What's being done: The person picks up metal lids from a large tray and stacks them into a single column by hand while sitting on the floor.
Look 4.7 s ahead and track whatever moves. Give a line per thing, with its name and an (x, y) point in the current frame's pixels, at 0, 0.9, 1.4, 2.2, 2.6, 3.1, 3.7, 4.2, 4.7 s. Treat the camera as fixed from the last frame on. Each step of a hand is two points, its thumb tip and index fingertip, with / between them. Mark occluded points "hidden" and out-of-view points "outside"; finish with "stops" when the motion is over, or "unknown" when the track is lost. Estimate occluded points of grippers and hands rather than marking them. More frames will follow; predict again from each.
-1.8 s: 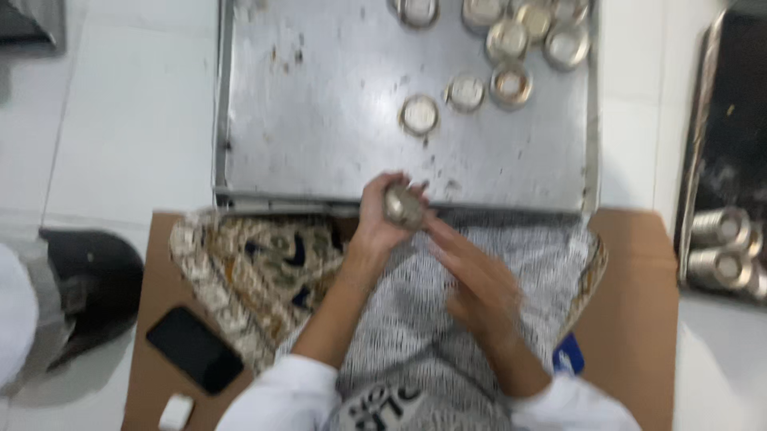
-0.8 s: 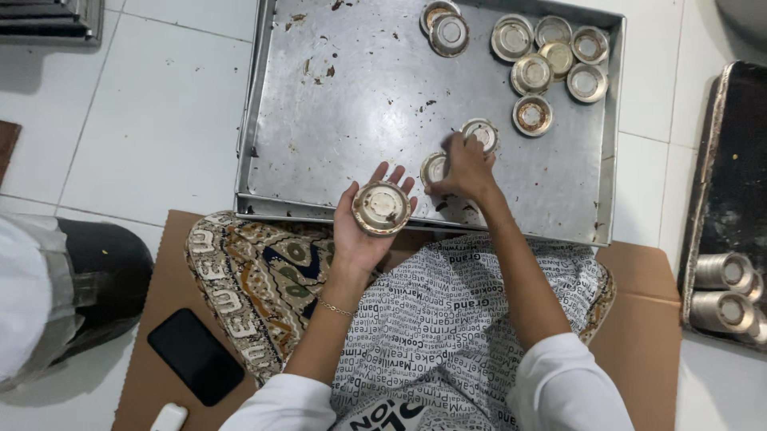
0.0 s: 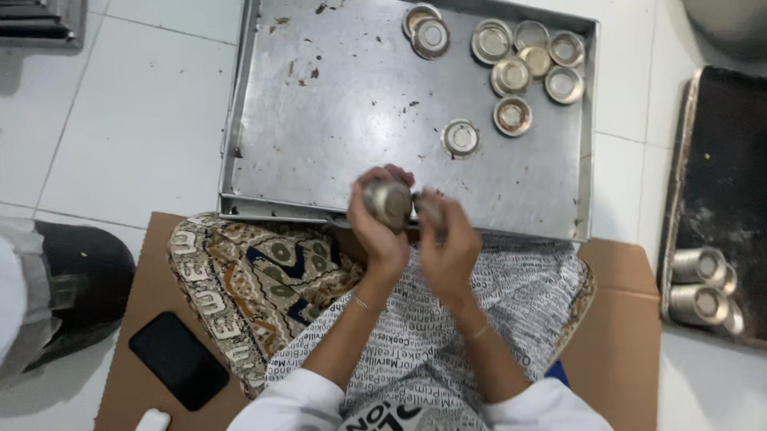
stack of metal lids: (387, 201) (390, 200) (383, 202) (416, 241) (417, 243) stops
round metal lid: (429, 212) (454, 198) (485, 215) (462, 246) (469, 250) (477, 248) (477, 248) (476, 248) (482, 250)
left hand: (354, 186)/(390, 179) (352, 190)/(384, 179) (351, 188)/(382, 182) (411, 213)/(426, 206) (413, 218)/(427, 211) (414, 215)/(428, 214) (409, 216)/(425, 213) stops
right hand: (428, 217)/(428, 210) (438, 210)/(441, 196) (480, 221)/(487, 206) (405, 274)/(417, 213) (410, 272)/(422, 216) (421, 265)/(426, 217) stops

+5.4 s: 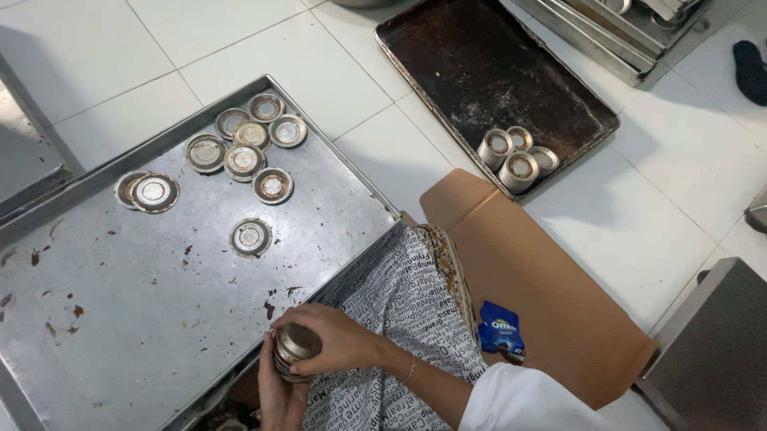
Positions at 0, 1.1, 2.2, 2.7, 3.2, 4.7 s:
stack of metal lids: (294, 351) (301, 349) (318, 333) (319, 336) (317, 344) (301, 352)
round metal lid: (298, 341) (306, 339) (324, 324) (326, 326) (323, 336) (309, 314)
left hand: (268, 342)/(290, 329) (275, 339)/(297, 330) (295, 321)/(318, 313) (295, 323)/(318, 317) (293, 328)/(316, 321) (273, 335)/(303, 318)
right hand: (296, 376)/(274, 335) (302, 372)/(282, 332) (319, 356)/(301, 315) (319, 359)/(300, 318) (318, 370)/(296, 326) (292, 360)/(290, 301)

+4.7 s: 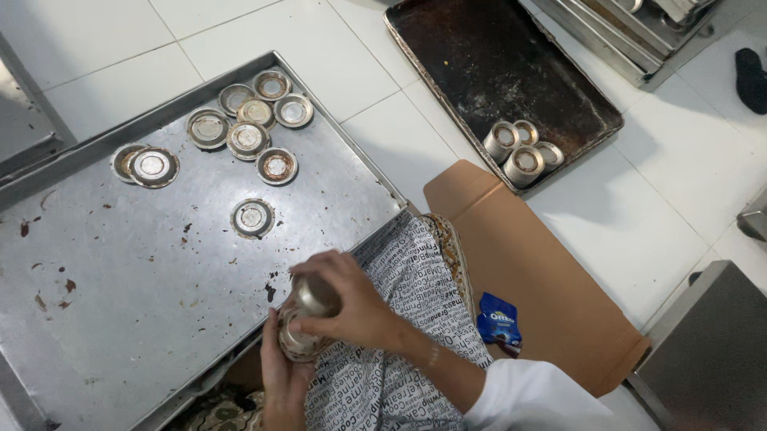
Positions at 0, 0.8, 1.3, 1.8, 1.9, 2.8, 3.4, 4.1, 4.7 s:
stack of metal lids: (301, 334) (289, 335) (320, 346) (325, 354) (326, 353) (328, 349) (333, 364) (337, 358) (340, 362)
round metal lid: (315, 295) (351, 264) (328, 344) (330, 353) (332, 352) hidden hidden hidden hidden
left hand: (274, 316)/(304, 300) (251, 326)/(284, 293) (284, 333)/(311, 298) (292, 345)/(316, 307) (293, 345)/(317, 307) (299, 343)/(319, 313) (307, 343)/(331, 311) (305, 340)/(348, 325) (313, 339)/(346, 327)
right hand: (297, 340)/(296, 281) (340, 310)/(349, 242) (315, 386)/(297, 332) (327, 405)/(297, 336) (328, 404)/(299, 336) outside (344, 405)/(310, 342) (345, 412)/(317, 346) (347, 409)/(314, 346)

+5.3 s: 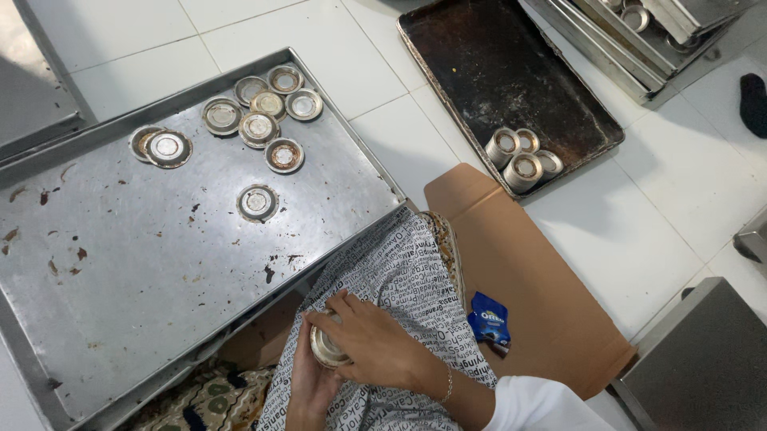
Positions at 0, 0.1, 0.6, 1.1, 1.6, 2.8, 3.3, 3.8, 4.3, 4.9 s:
left hand: (309, 318)/(345, 300) (309, 318)/(345, 300) (310, 318)/(345, 301) (311, 320)/(343, 303) (307, 325)/(337, 315) (309, 324)/(340, 311) (309, 326)/(336, 315) stops
right hand: (337, 379)/(308, 321) (338, 379)/(308, 321) (339, 380)/(309, 323) (338, 378)/(310, 324) (339, 375)/(310, 324) (340, 376)/(310, 326) (341, 371)/(312, 325) (342, 369)/(313, 323) (339, 375)/(307, 329) (334, 389)/(303, 338)

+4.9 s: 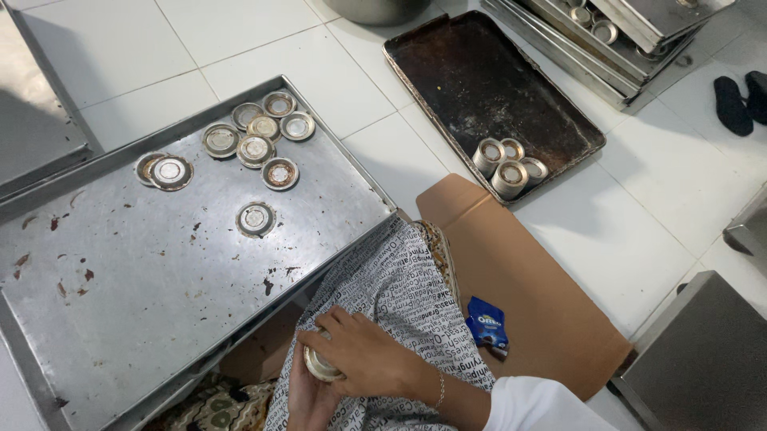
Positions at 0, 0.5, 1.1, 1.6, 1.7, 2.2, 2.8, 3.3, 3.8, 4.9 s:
stack of metal lids: (322, 359) (326, 358) (317, 356) (313, 352) (311, 348) (304, 351) (308, 362) (311, 364) (312, 358) (308, 351)
left hand: (304, 341)/(333, 325) (305, 341)/(335, 330) (298, 342)/(325, 329) (290, 340)/(321, 327) (286, 338)/(319, 326) (279, 338)/(307, 320) (281, 344)/(315, 336) (286, 347)/(315, 336) (289, 342)/(325, 335) (280, 337)/(319, 316)
right hand: (332, 393)/(300, 344) (335, 393)/(305, 344) (322, 391)/(295, 335) (314, 387)/(289, 333) (308, 380)/(287, 328) (307, 393)/(284, 336) (318, 394)/(289, 348) (316, 395)/(288, 345) (324, 393)/(294, 341) (280, 269)/(283, 241)

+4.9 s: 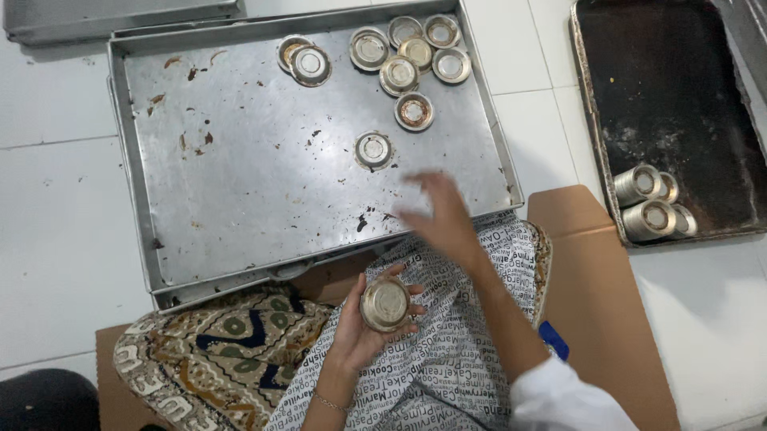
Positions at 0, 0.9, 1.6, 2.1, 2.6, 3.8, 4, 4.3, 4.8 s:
stack of metal lids: (385, 304) (375, 241) (347, 253) (343, 238) (346, 256) (286, 240) (290, 239) (289, 239) (285, 235)
rust-stained metal lid: (413, 111) (410, 225) hidden hidden hidden hidden hidden hidden hidden
round metal lid: (373, 150) (373, 150) (369, 159) (369, 243) (396, 246) hidden hidden hidden hidden
round metal lid: (369, 48) (369, 48) (369, 48) (369, 48) (369, 48) (369, 48) (367, 52) (370, 115) (367, 170)
dull grey metal lid: (405, 32) (405, 32) (405, 32) (405, 32) (405, 32) (405, 32) (405, 36) (398, 84) (394, 134)
yellowish metal lid: (415, 54) (415, 54) (415, 54) (415, 54) (415, 54) (415, 54) (419, 59) (418, 110) (417, 161)
left hand: (365, 280)/(405, 275) (360, 227)/(386, 222) (334, 242)/(346, 230) (323, 222)/(343, 212) (321, 229)/(362, 223) (255, 239)/(275, 217) (260, 238)/(278, 219) (257, 237)/(275, 217) (253, 229)/(271, 214)
right hand: (395, 217)/(403, 188) (422, 231)/(405, 221) (372, 188)/(367, 143) (386, 238)/(390, 227) (373, 250)/(376, 230) (361, 57)/(374, 46) (355, 77)/(364, 41) (359, 138)/(368, 104) (363, 196)/(368, 160)

